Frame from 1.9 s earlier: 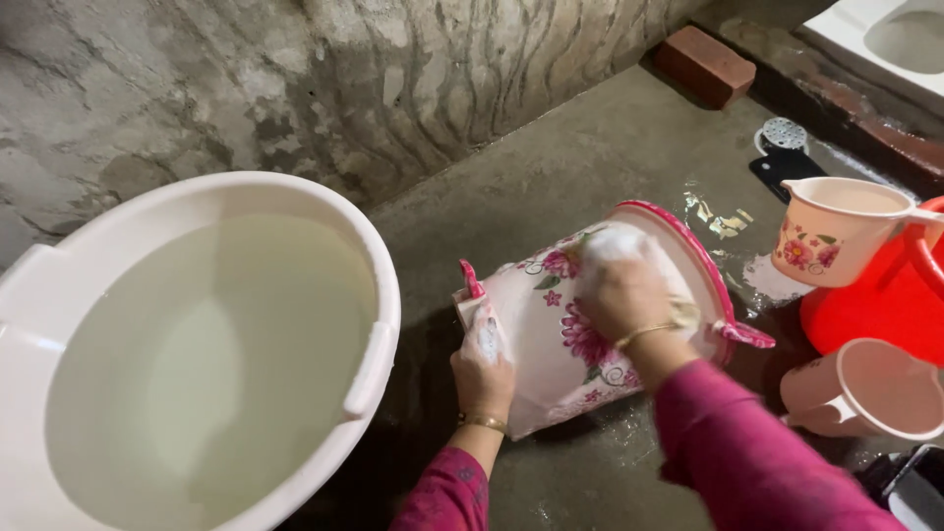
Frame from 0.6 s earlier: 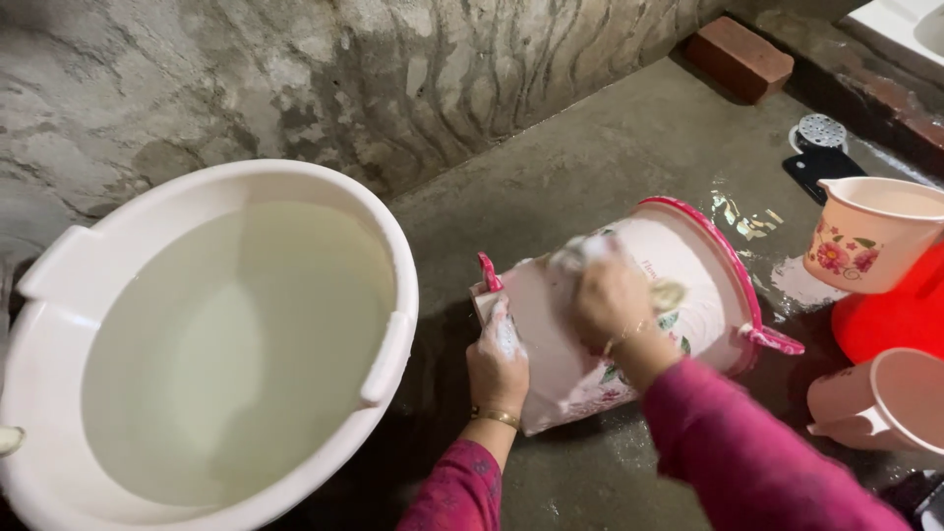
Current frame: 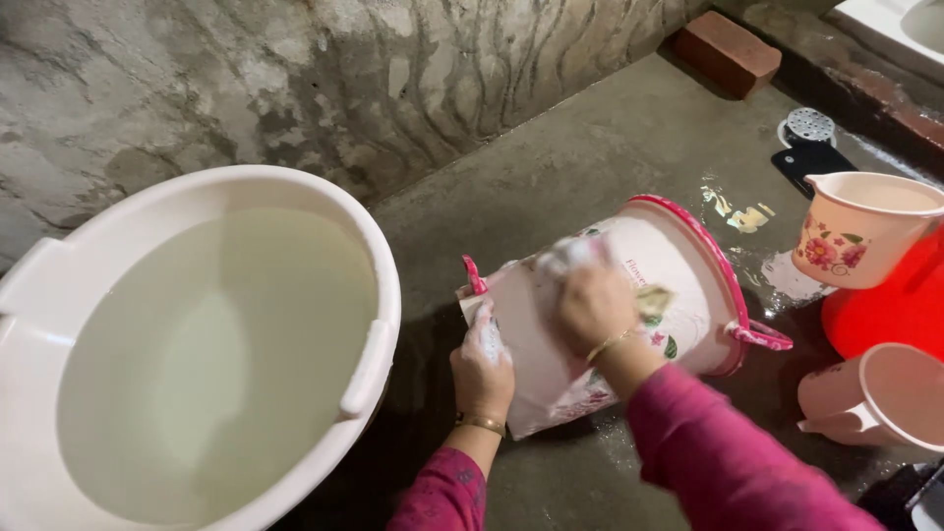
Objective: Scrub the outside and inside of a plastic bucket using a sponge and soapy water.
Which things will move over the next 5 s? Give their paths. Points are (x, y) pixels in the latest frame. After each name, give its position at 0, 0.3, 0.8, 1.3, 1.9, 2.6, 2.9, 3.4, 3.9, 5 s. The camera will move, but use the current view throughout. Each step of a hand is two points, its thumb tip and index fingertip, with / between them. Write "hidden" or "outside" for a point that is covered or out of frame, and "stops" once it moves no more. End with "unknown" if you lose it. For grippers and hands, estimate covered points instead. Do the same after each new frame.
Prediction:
floral plastic bucket with hinged pink lid: (605, 314) (603, 317) (602, 318) (600, 321) (612, 335) (628, 312) (630, 307) (650, 311) (659, 313) (658, 315)
soapy yellow-green sponge: (586, 268) (610, 311) (532, 305) (693, 227) (724, 275) (820, 369) (710, 259) (563, 314) (576, 285) (684, 262)
left hand: (491, 328)/(489, 300) (490, 327)/(489, 300) (491, 329)/(489, 300) (492, 339)/(492, 312) (477, 317)/(453, 308) (491, 308)/(476, 299) (552, 335)/(503, 277) (552, 354)/(505, 285) (560, 371)/(518, 294) (557, 368)/(518, 294)
right hand: (560, 280)/(544, 263) (611, 352)/(594, 314) (544, 335)/(525, 307) (671, 252)/(674, 240) (711, 282)/(730, 270) (767, 358)/(783, 356) (703, 290)/(714, 240) (580, 343)/(558, 308) (574, 307)/(563, 283) (651, 261)/(639, 238)

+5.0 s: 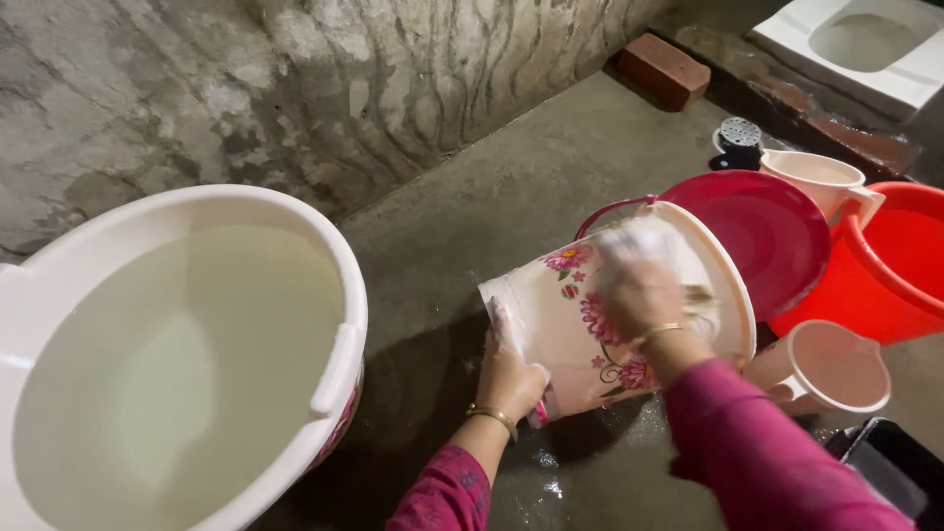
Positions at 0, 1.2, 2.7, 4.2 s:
floral plastic bucket with hinged pink lid: (622, 310) (607, 314) (670, 312) (639, 308)
soapy yellow-green sponge: (642, 258) (614, 281) (470, 141) (419, 102)
left hand: (532, 366)/(492, 298) (495, 272)/(422, 233) (439, 201)/(425, 159) (375, 224)/(383, 189)
right hand: (613, 259)/(600, 239) (639, 291)/(628, 261) (457, 200)/(468, 156) (420, 147)/(419, 68)

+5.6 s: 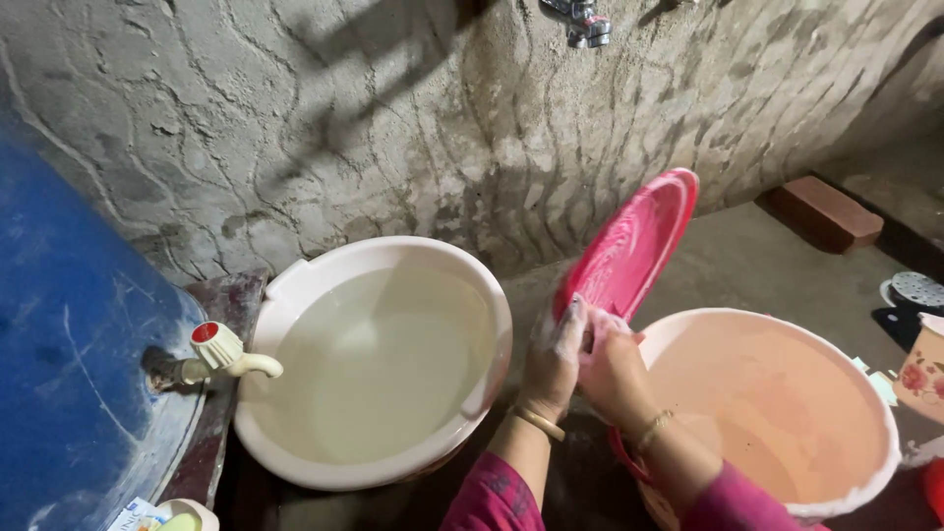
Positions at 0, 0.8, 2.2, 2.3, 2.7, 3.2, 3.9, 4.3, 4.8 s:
floral plastic bucket with hinged pink lid: (745, 413) (802, 468) (748, 437) (759, 448) (761, 447) (765, 446) (755, 442) (753, 440) (784, 465)
soapy yellow-green sponge: (605, 327) outside (833, 396) (834, 380) (790, 438) (692, 391) (769, 451) (907, 446) outside
left hand: (576, 304)/(586, 292) (752, 414)/(767, 345) (734, 492)/(738, 429) (707, 443)/(718, 406) (641, 371)/(639, 375) (642, 371)/(640, 381) (634, 368)/(632, 374) (636, 370)/(630, 378) (691, 364)/(688, 343)
right hand: (585, 330)/(588, 310) outside (788, 443)/(788, 430) (794, 402)/(799, 393) (784, 473)/(776, 435) (683, 424)/(673, 377) (750, 500)/(747, 442) (883, 453)/(877, 424) outside/(938, 419)

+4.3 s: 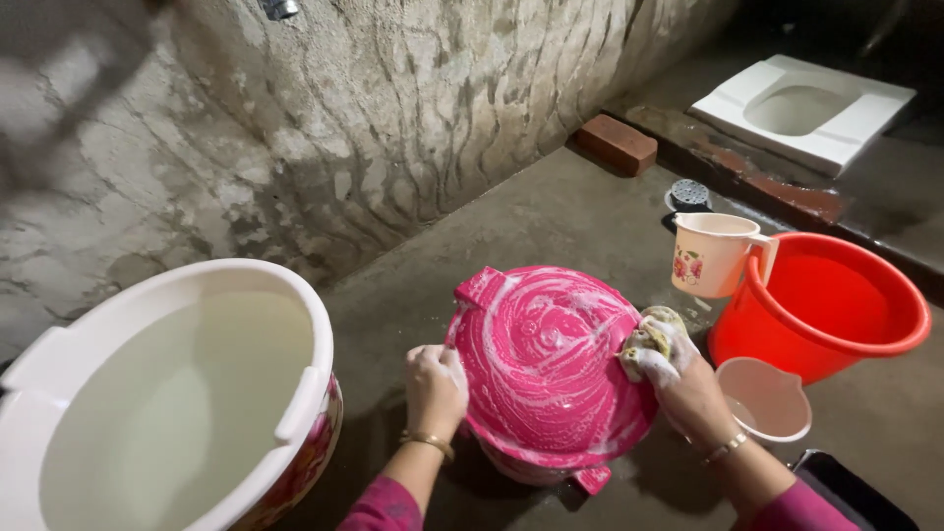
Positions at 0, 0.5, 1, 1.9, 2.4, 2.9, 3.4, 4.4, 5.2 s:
floral plastic bucket with hinged pink lid: (552, 376) (558, 395) (561, 396) (543, 403) (544, 406) (550, 411) (538, 399) (523, 378) (520, 387)
soapy yellow-green sponge: (652, 339) (675, 321) (687, 270) (467, 418) (574, 432) (619, 348) (565, 439) (574, 406) (511, 449)
left hand: (447, 347)/(448, 355) (461, 332)/(467, 309) (544, 421)/(566, 389) (439, 331)/(442, 265) (482, 341)/(460, 259) (476, 349)/(444, 265) (469, 320)/(418, 246) (464, 304)/(465, 226) (427, 373)/(430, 351)
right hand: (637, 352)/(632, 328) (678, 313)/(656, 312) (712, 254)/(679, 234) (463, 454)/(462, 400) (607, 478)/(592, 455) (644, 383)/(618, 365) (581, 474)/(561, 455) (601, 419)/(565, 405) (573, 479)/(548, 451)

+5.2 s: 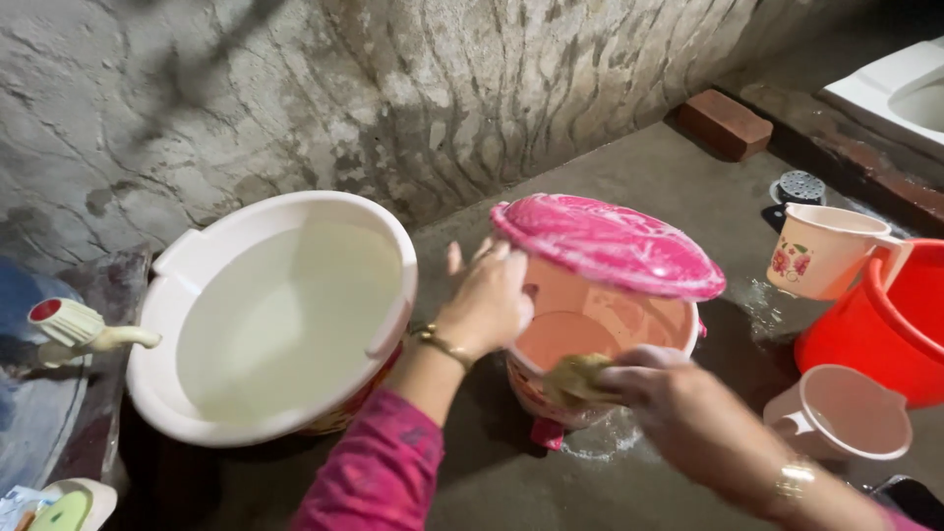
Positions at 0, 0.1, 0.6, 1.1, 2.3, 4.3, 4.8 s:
floral plastic bucket with hinged pink lid: (602, 324) (594, 326) (592, 315) (589, 309) (581, 310) (590, 306) (550, 294)
soapy yellow-green sponge: (583, 381) (639, 407) (600, 343) (603, 336) (693, 296) (715, 319) (645, 298)
left hand: (515, 298)/(519, 281) (499, 309)/(496, 300) (554, 290)/(559, 283) (554, 292)/(540, 259) (566, 311)/(541, 267) (565, 309)/(554, 272) (557, 354)/(544, 246)
right hand: (640, 416)/(618, 389) (689, 433)/(687, 418) (571, 374)/(553, 344) (594, 350)/(578, 327) (674, 310)/(672, 301) (703, 293)/(691, 290) (626, 288)/(636, 275)

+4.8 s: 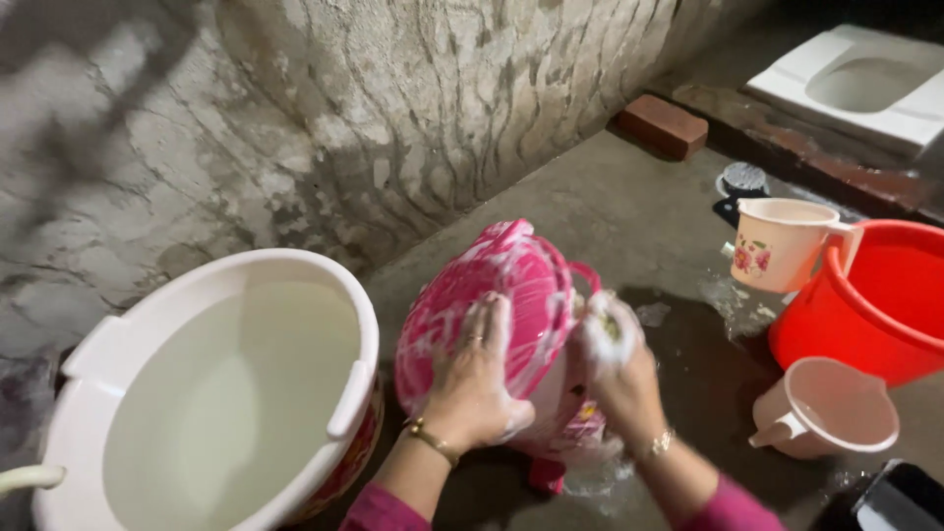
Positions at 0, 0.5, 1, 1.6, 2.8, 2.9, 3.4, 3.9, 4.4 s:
floral plastic bucket with hinged pink lid: (509, 347) (564, 355) (579, 398) (546, 404) (517, 363) (517, 361) (553, 373) (520, 353) (515, 340)
soapy yellow-green sponge: (606, 327) (690, 302) (643, 286) (677, 334) (542, 305) (557, 291) (557, 251) (576, 308) (599, 344)
left hand: (526, 409)/(494, 290) (640, 394)/(605, 312) (634, 317)/(647, 294) (637, 340)/(695, 334) (519, 330)/(510, 331) (509, 333)/(500, 339) (473, 303)/(468, 320) (495, 323)/(492, 350) (490, 384)/(475, 403)
right hand: (586, 321)/(594, 303) (647, 300)/(665, 270) (640, 349)/(636, 303) (696, 377)/(684, 317) (551, 326)/(542, 310) (558, 318)/(546, 303) (560, 287)/(556, 264) (577, 315)/(566, 316) (596, 372)/(581, 362)

